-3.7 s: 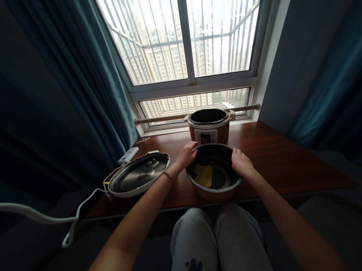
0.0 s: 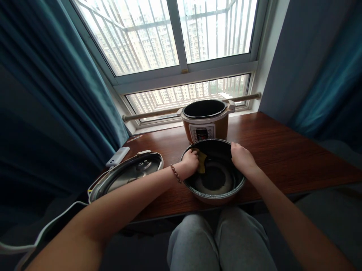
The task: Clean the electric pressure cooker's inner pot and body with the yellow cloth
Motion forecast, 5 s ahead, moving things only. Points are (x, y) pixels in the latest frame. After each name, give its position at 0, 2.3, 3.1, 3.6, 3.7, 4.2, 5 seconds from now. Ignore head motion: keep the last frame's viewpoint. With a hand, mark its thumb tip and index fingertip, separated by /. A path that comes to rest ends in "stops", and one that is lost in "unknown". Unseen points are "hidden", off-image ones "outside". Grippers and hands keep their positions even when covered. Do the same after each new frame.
yellow cloth with gray backing: hidden (204, 195) (240, 182) (210, 145) (210, 144) (229, 155) (184, 190)
right hand: (238, 151)/(232, 147) (202, 173)/(206, 179) (240, 187)/(243, 186) (215, 150)/(212, 152) (212, 151)/(209, 154) (233, 162)/(235, 164) (185, 205)/(187, 187)

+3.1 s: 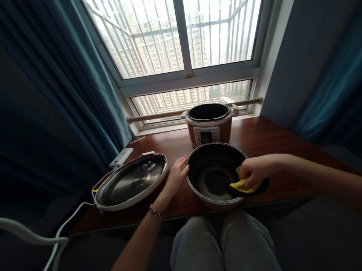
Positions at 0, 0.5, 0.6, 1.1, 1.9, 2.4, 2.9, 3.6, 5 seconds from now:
yellow cloth with gray backing: (248, 183) (216, 147) (215, 146) (236, 157) (192, 189) (197, 187) (197, 164) (216, 154) (225, 209)
left hand: (189, 165)/(192, 157) (189, 165)/(191, 157) (189, 165)/(191, 157) (187, 164)/(190, 157) (182, 164)/(181, 153) (218, 204)/(218, 194) (191, 169)/(198, 161) (203, 153)/(218, 144) (226, 227)/(211, 208)
right hand: (247, 189)/(249, 188) (220, 152)/(217, 154) (217, 153)/(214, 156) (238, 164)/(240, 166) (193, 205)/(194, 188) (233, 184)/(232, 192) (237, 188)/(243, 200) (236, 187)/(240, 199) (237, 188)/(237, 193)

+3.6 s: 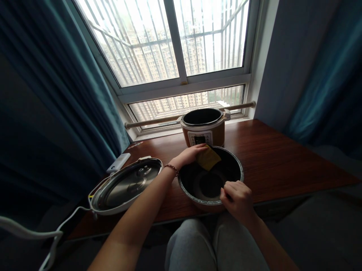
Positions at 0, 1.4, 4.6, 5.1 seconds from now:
yellow cloth with gray backing: (208, 157) (213, 210) (243, 190) (237, 188)
left hand: (195, 157)/(210, 148) (214, 227)/(200, 209) (208, 204)/(210, 196) (200, 201)/(205, 197)
right hand: (224, 189)/(228, 199) (224, 189)/(224, 193) (243, 179)/(233, 164) unknown

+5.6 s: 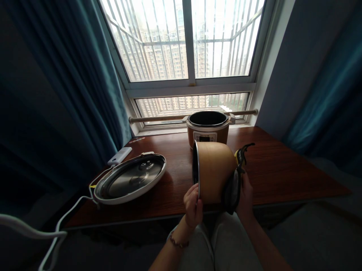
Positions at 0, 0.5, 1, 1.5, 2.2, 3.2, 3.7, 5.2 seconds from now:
gold inner pot with black interior: (215, 172) (214, 173) (213, 175) (214, 179) (213, 178) (215, 181) (216, 184) hidden
yellow cloth with gray backing: (234, 185) (234, 180) (226, 169) (242, 181) (218, 174) (234, 177) (239, 176) (220, 179)
left hand: (200, 201)/(204, 193) (198, 205)/(200, 193) (203, 209)/(209, 207) (209, 226)/(211, 208) (206, 218)/(213, 212) (208, 224)/(214, 212) (207, 227)/(214, 217) unknown
right hand: (237, 176)/(235, 168) (229, 179)/(233, 164) (222, 162)/(220, 164) (243, 174)/(241, 163) (210, 172)/(210, 175) (227, 174)/(223, 161) (236, 159)/(231, 152) (212, 174)/(202, 165)

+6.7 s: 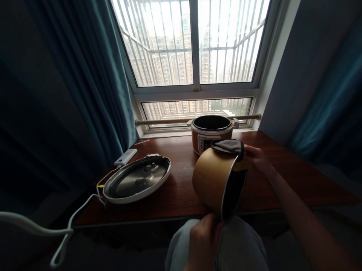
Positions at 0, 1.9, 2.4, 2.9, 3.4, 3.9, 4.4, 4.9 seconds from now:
gold inner pot with black interior: (219, 181) (227, 171) (229, 176) (228, 174) (228, 174) (225, 173) (223, 174) (221, 172)
yellow cloth with gray backing: (232, 154) (205, 203) (200, 222) (206, 173) (239, 184) (210, 177) (218, 177) (215, 192)
left hand: (218, 224)/(219, 223) (238, 202)/(240, 189) (199, 215)/(188, 208) (222, 170)/(205, 150) (253, 176)/(253, 157) (212, 157)/(209, 149) (234, 170)/(233, 153) (229, 209)/(236, 200)
right hand: (240, 156)/(236, 151) (244, 169)/(250, 157) (246, 169)/(240, 169) (245, 169)/(239, 170) (245, 173)/(239, 172) (238, 164)/(231, 161) (235, 161)/(228, 159) (232, 157)/(226, 155)

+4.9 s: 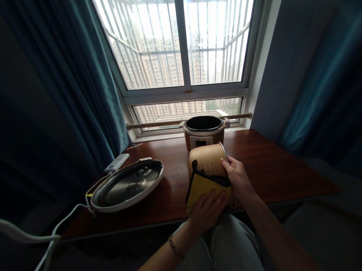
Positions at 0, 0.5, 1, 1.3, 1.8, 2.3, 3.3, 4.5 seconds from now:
yellow cloth with gray backing: (206, 193) (203, 194) (200, 185) (211, 179) (201, 186) (203, 192) (206, 191) (207, 191)
left hand: (220, 209)/(227, 200) (200, 180)/(192, 163) (209, 178)/(204, 161) (229, 179)/(228, 162) (213, 188)/(210, 175) (199, 184)/(185, 175) (219, 197)/(218, 183) (219, 200)/(215, 186)
right hand: (220, 157)/(215, 156) (223, 147)/(219, 162) (221, 137)/(211, 145) (220, 135)/(211, 143) (218, 132)/(211, 140) unknown

